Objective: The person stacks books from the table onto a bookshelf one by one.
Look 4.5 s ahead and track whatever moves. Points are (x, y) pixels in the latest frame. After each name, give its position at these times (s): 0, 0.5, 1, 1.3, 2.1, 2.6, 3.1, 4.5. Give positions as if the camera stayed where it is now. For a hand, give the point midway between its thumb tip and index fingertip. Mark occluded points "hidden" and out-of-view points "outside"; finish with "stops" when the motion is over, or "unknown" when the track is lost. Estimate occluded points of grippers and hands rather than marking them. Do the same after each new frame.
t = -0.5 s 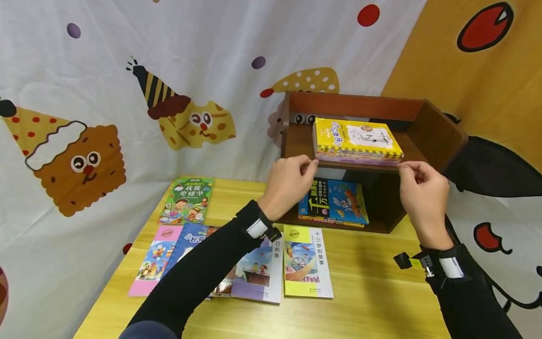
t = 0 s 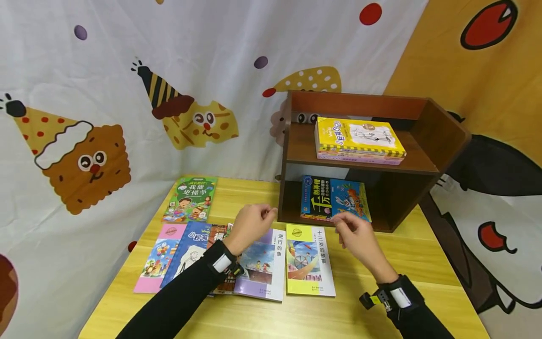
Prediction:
green children's picture book: (191, 200) (191, 200) (191, 200) (196, 191) (198, 193) (201, 182) (222, 178) (291, 207)
left hand: (276, 218) (263, 247) (233, 200) (197, 193) (184, 198) (192, 185) (214, 182) (275, 209)
right hand: (337, 222) (313, 254) (312, 255) (312, 255) (312, 255) (311, 254) (308, 248) (316, 218)

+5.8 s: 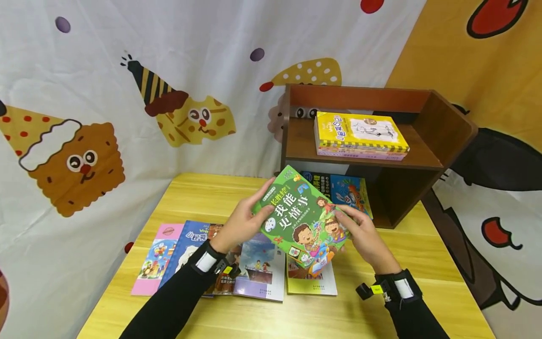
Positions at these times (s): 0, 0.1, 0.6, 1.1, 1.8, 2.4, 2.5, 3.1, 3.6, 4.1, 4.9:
green children's picture book: (302, 219) (300, 216) (301, 200) (300, 197) (314, 209) (333, 210) (335, 209) (336, 213) (335, 211) (334, 201) (334, 196)
left hand: (276, 193) (273, 192) (264, 185) (263, 185) (277, 203) (300, 202) (303, 201) (308, 209) (311, 221) (309, 213) (310, 213)
right hand: (338, 212) (343, 208) (353, 207) (348, 210) (359, 216) (375, 215) (376, 214) (372, 218) (366, 225) (365, 215) (363, 210)

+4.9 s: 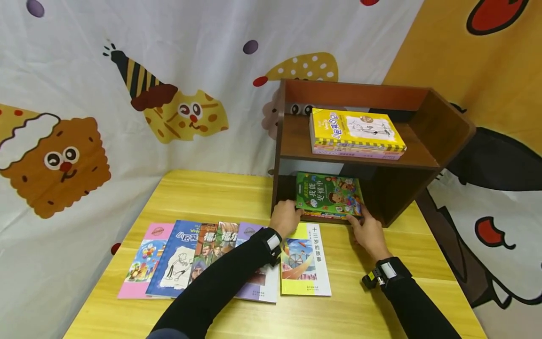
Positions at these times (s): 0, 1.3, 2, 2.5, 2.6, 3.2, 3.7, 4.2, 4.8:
green children's picture book: (329, 195) (344, 201) stops
Sherlock Holmes cartoon book: (226, 238) (226, 238) (224, 264) (225, 261) (227, 259) (226, 240) (257, 227) (281, 234) (293, 239)
left hand: (305, 213) (229, 228) (225, 239) (226, 242) (227, 242) (216, 209) (241, 201) (261, 206) (257, 200)
right hand: (358, 209) (300, 242) (271, 258) (270, 259) (270, 259) (271, 258) (286, 237) (300, 242) (316, 230)

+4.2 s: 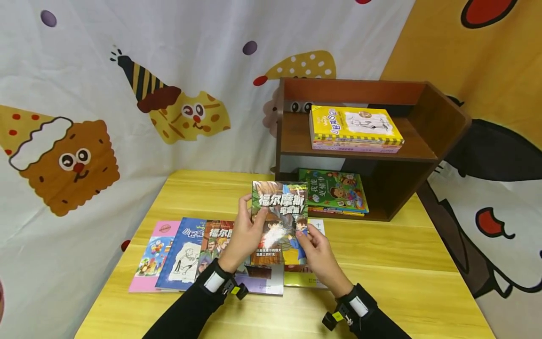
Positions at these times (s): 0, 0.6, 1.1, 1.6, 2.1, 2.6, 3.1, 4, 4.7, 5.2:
Sherlock Holmes cartoon book: (279, 223) (292, 227) (299, 229) (301, 231) (300, 206) (302, 206) (325, 194) (356, 144) (359, 133) (356, 124)
left hand: (263, 201) (259, 195) (273, 195) (274, 200) (266, 187) (268, 190) (286, 188) (321, 146) (326, 140) (325, 132)
right hand: (301, 236) (317, 224) (327, 216) (326, 216) (349, 198) (343, 213) (373, 199) (407, 148) (403, 146) (397, 134)

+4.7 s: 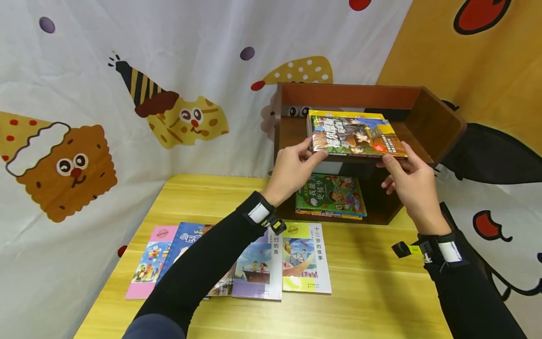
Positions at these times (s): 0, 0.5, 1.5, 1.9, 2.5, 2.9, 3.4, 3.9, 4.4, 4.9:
Sherlock Holmes cartoon book: (357, 137) (354, 127) stops
blue Wimpy Kid book: (182, 243) (182, 243) (182, 243) (182, 243) (182, 243) (188, 257) (198, 247) (217, 215) (249, 209) (282, 219)
left hand: (323, 144) (322, 136) (305, 157) (249, 186) (191, 224) (185, 239) (182, 231) (177, 206) (229, 192) (268, 198)
right hand: (400, 149) (394, 137) (386, 162) (325, 219) (298, 247) (293, 250) (295, 250) (301, 245) (295, 231) (300, 223)

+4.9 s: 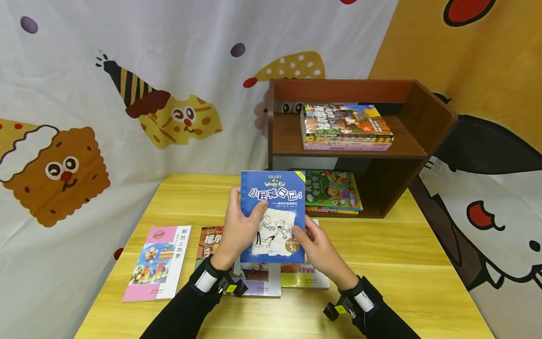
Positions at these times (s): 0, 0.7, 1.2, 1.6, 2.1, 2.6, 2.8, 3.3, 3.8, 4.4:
blue Wimpy Kid book: (273, 217) (288, 217) (297, 225) (300, 231) (298, 218) (298, 196) (305, 202) (320, 211) (327, 202) (326, 202)
left hand: (262, 196) (264, 190) (264, 176) (279, 195) (273, 189) (262, 178) (268, 188) (288, 201) (299, 195) (306, 208)
right hand: (295, 220) (308, 217) (315, 214) (316, 218) (338, 205) (344, 204) (343, 207) (356, 210) (358, 200) (353, 207)

